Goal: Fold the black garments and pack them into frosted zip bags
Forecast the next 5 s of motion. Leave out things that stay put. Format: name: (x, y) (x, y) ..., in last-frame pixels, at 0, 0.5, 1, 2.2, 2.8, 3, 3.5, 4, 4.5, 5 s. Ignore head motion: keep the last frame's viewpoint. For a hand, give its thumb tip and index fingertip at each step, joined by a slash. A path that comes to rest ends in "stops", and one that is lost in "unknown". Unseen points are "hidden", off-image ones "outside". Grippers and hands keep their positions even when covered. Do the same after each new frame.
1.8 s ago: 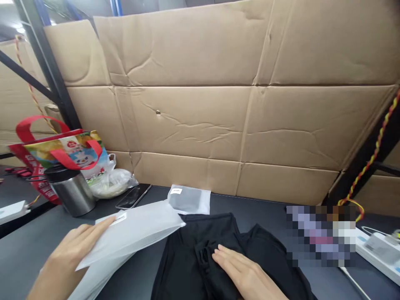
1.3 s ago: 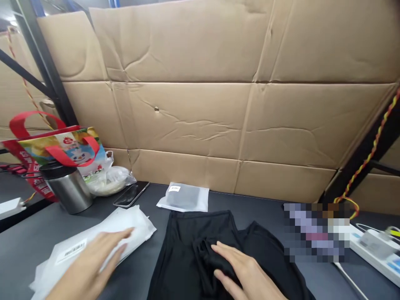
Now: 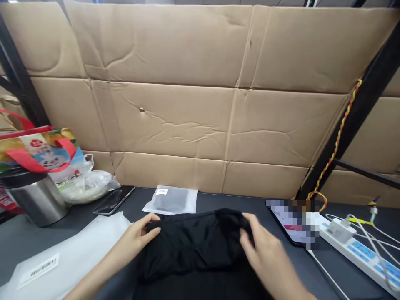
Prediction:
black garment: (195, 244) (202, 246) (214, 264) (175, 260) stops
frosted zip bag: (172, 200) (172, 200) (172, 200) (168, 201) (173, 199) (173, 198) (191, 204) (225, 234) (203, 240) (196, 237)
right hand: (245, 234)/(237, 224) (248, 226)/(245, 232) (267, 247)/(265, 248) (187, 216)/(187, 209) (157, 211)/(158, 202) (160, 208)/(162, 200) (201, 206)/(198, 203) (177, 244)/(177, 246) (242, 229)/(239, 232) (227, 237)/(223, 245)

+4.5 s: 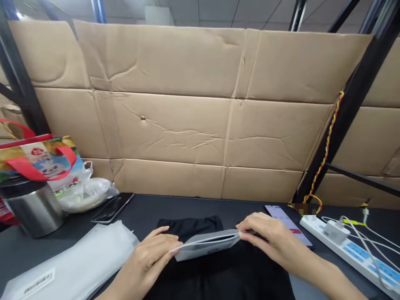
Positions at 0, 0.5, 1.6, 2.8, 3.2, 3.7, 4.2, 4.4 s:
frosted zip bag: (207, 244) (200, 242) (202, 235) hidden (80, 263) stops
black garment: hidden hidden (202, 228) (194, 278) (197, 268) (196, 269) (199, 255) (193, 260)
left hand: (175, 252)/(185, 252) (177, 249)/(186, 249) (180, 227)/(186, 234) unknown
right hand: (243, 233)/(240, 235) (229, 241)/(226, 249) (222, 231)/(209, 218) outside/(197, 267) (223, 279)/(203, 251) (226, 281)/(201, 261) (244, 245)/(244, 230) (227, 261)/(224, 243)

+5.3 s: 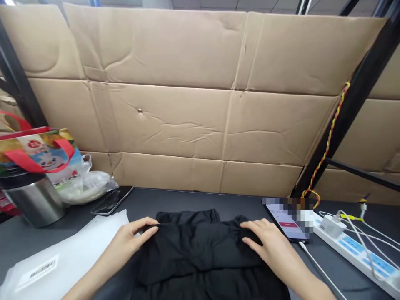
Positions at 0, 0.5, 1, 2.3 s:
black garment: (200, 250) (201, 256) (210, 265) (209, 251)
left hand: (158, 228)/(161, 230) (155, 238)/(157, 242) unknown
right hand: (246, 237)/(242, 229) (250, 238)/(247, 240) (280, 259)/(280, 261) (233, 231)/(232, 215)

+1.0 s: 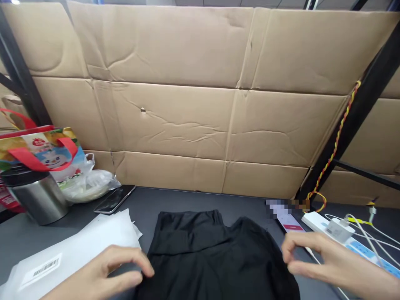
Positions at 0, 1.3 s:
black garment: (212, 267) (211, 253)
right hand: (286, 263)/(285, 265) (236, 232)/(235, 216)

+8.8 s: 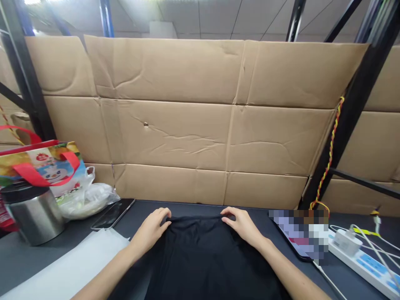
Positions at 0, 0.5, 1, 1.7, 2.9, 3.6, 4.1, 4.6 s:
black garment: (201, 255) (205, 269) (202, 279) (220, 257) (223, 252) (213, 250) (201, 254) (201, 249)
left hand: (169, 221)/(171, 221) (153, 257)/(179, 247) (153, 292)/(173, 268) (172, 226)/(172, 237) (234, 263)/(251, 251) (201, 278)/(214, 251) (167, 282)/(180, 256) (164, 272)/(174, 258)
right hand: (224, 217)/(222, 216) (242, 245)/(226, 239) (232, 261)/(223, 243) (259, 264)/(255, 262) (283, 256)/(258, 240) (231, 247)/(222, 222) (229, 262)/(215, 245) (234, 240)/(244, 248)

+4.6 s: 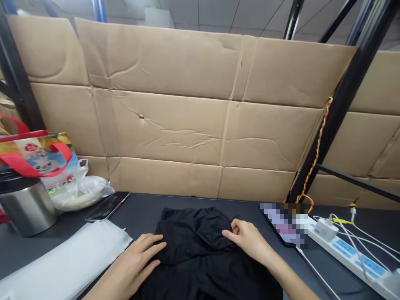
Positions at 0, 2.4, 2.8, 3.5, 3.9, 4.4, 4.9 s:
frosted zip bag: (69, 262) (173, 240) (173, 234) (184, 226) (190, 229) (187, 233) (185, 234)
black garment: (195, 238) (212, 216) (186, 259) (191, 239) (193, 228) (188, 231) (185, 232)
left hand: (159, 259)/(168, 246) (192, 245)/(188, 254) (185, 233)/(187, 244) (192, 230)/(197, 239) (192, 230)/(198, 230) (181, 241)/(183, 215) (213, 244)/(213, 244)
right hand: (226, 229)/(235, 236) (214, 222)/(209, 210) (201, 272)/(180, 254) unknown

